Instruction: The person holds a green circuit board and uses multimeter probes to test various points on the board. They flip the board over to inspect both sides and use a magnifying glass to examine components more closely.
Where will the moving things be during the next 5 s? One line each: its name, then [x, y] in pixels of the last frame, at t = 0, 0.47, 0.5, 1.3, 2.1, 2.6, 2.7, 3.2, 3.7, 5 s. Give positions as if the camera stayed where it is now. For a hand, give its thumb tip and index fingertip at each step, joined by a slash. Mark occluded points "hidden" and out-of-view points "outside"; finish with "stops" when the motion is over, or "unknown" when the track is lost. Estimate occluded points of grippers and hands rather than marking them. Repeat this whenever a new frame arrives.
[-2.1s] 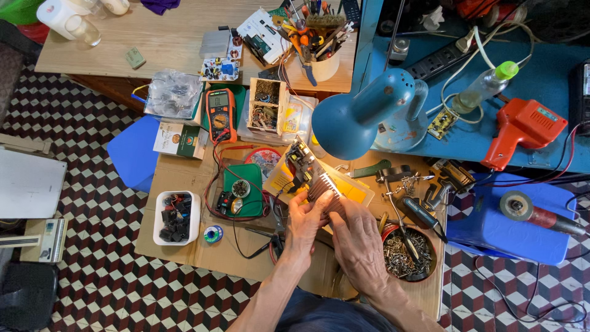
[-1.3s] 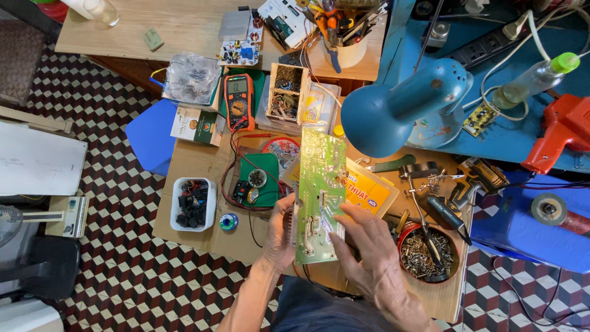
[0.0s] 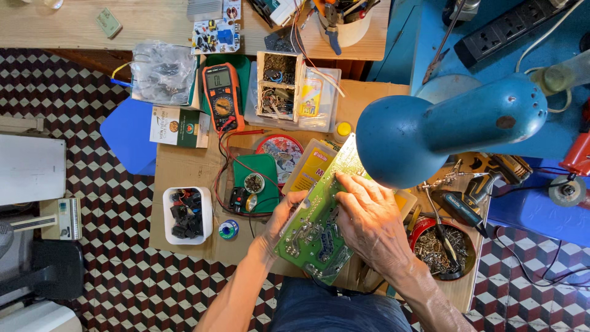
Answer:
green and white circuit board with metal heatsink: [334, 210] [334, 210] [334, 210] [335, 216] [337, 217] [337, 226] [338, 227] [337, 229] [339, 228] [345, 218]
left hand: [305, 192]/[326, 198] [307, 194]/[327, 198] [307, 194]/[327, 198] [305, 199]/[329, 203] [308, 198]/[330, 204] [307, 205]/[328, 208] [306, 207]/[328, 209] [307, 206]/[329, 207] [307, 208]/[332, 212] [366, 262]/[324, 216]
right hand: [343, 210]/[341, 198] [343, 210]/[342, 197] [343, 210]/[342, 197] [342, 220]/[340, 202] [345, 217]/[343, 200] [349, 219]/[348, 204] [347, 220]/[346, 204] [347, 223]/[346, 206] [350, 224]/[349, 209] [392, 217]/[390, 204]

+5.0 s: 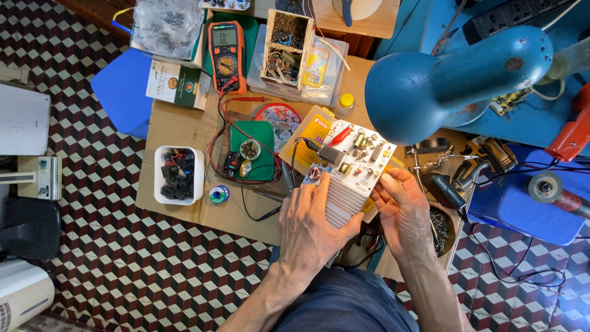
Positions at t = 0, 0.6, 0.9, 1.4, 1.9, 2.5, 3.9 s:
green and white circuit board with metal heatsink: [343, 177] [334, 178] [333, 178] [331, 175] [331, 174] [333, 171] [346, 186]
left hand: [359, 219]/[323, 172] [348, 219]/[328, 175] [348, 218]/[331, 177] [344, 217]/[330, 179] [345, 217]/[330, 181] [343, 213]/[323, 174] [309, 173]/[332, 182]
right hand: [389, 178]/[388, 168] [384, 187]/[385, 162] [383, 188]/[384, 160] [383, 185]/[381, 159] [383, 185]/[382, 161] [386, 181]/[381, 160] [358, 186]/[348, 162]

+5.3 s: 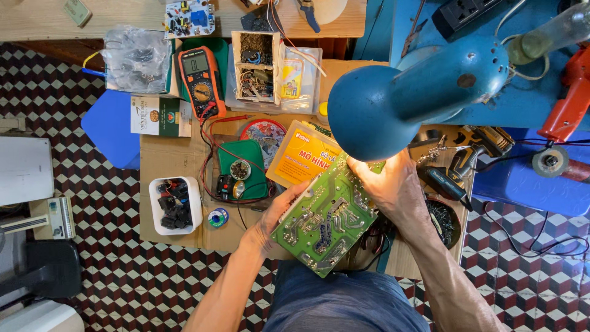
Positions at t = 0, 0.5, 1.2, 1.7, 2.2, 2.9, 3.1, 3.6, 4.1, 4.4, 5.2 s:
green and white circuit board with metal heatsink: [337, 205] [335, 212] [335, 216] [335, 213] [334, 213] [332, 213] [332, 213] [331, 211] [329, 210] [329, 210] [317, 204]
left hand: [305, 183]/[329, 185] [304, 189]/[329, 191] [302, 192]/[328, 196] [301, 193]/[327, 197] [300, 195]/[326, 198] [298, 195]/[323, 198] [298, 196]/[323, 198] [297, 194]/[323, 197] [297, 194]/[323, 196] [297, 193]/[322, 196] [279, 198]/[305, 196]
right hand: [352, 157]/[369, 140] [347, 167]/[357, 149] [344, 169]/[358, 152] [342, 170]/[354, 153] [342, 172]/[353, 153] [339, 173]/[351, 155] [339, 173]/[349, 155] [338, 174]/[346, 162] [336, 172]/[341, 163] [334, 171]/[342, 160] [361, 198]/[369, 178]

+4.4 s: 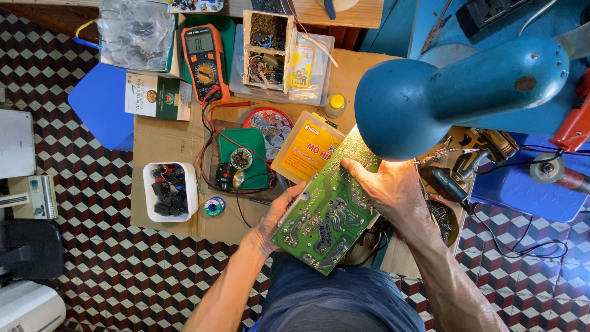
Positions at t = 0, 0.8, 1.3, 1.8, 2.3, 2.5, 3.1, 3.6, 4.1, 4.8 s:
green and white circuit board with metal heatsink: [336, 202] [322, 195] [325, 200] [325, 200] [321, 201] [317, 200] [327, 205] [323, 197] [317, 181] [314, 170]
left hand: [302, 184]/[327, 188] [283, 187]/[310, 187] [284, 192]/[311, 191] [286, 197]/[313, 193] [281, 201]/[314, 195] [274, 207]/[311, 193] [339, 242]/[301, 207] [340, 243]/[314, 209] [334, 226]/[314, 188] [330, 201]/[306, 158]
right hand: [346, 162]/[354, 151] [372, 192]/[382, 171] [346, 208]/[351, 190] [385, 210]/[385, 196] [359, 226]/[357, 207] [358, 227]/[359, 207] [382, 201]/[355, 181] [403, 177]/[385, 160] [392, 164]/[380, 155] [387, 147]/[382, 138]

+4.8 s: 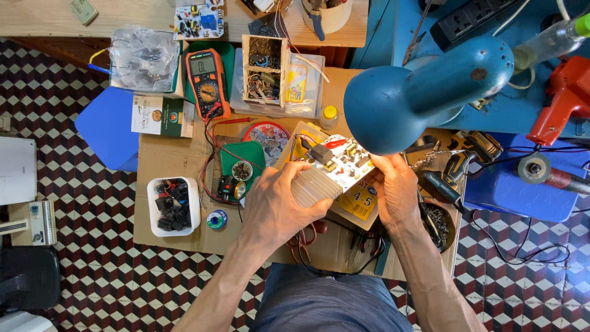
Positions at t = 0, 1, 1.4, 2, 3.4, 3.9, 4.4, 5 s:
green and white circuit board with metal heatsink: [312, 179] [299, 160] [304, 163] [305, 163] [301, 166] [321, 190] [329, 205] [337, 213]
left hand: [327, 205]/[303, 167] [311, 197]/[322, 172] [305, 200]/[312, 179] [305, 200]/[310, 181] [306, 213]/[293, 199] [316, 214]/[304, 203] [295, 214]/[316, 205] [292, 183]/[308, 175]
right hand: [376, 155]/[371, 148] [361, 157]/[353, 150] [358, 162]/[352, 151] [357, 161]/[352, 153] [363, 163]/[354, 157] [351, 182]/[327, 176] [355, 184]/[341, 179] [364, 190]/[352, 195]

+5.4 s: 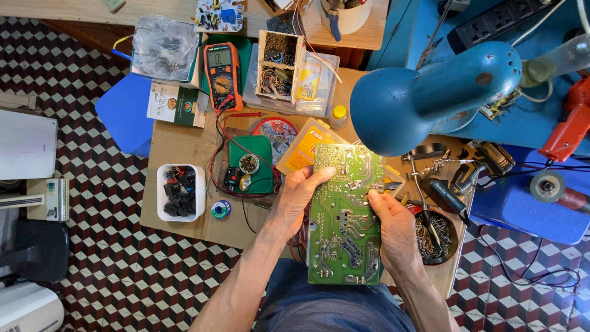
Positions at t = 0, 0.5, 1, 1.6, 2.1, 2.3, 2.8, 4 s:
left hand: [328, 170]/[338, 169] [334, 168]/[341, 167] [336, 170]/[343, 168] [340, 170]/[346, 167] [339, 169]/[344, 167] [339, 170]/[344, 168] [335, 171]/[337, 166] [337, 162]/[336, 160]
right hand: [376, 195]/[363, 199] [376, 194]/[363, 198] [374, 201]/[362, 203] [376, 201]/[364, 202] [374, 202]/[362, 205] [373, 203]/[361, 204] [371, 207]/[359, 206] [366, 205]/[354, 210]

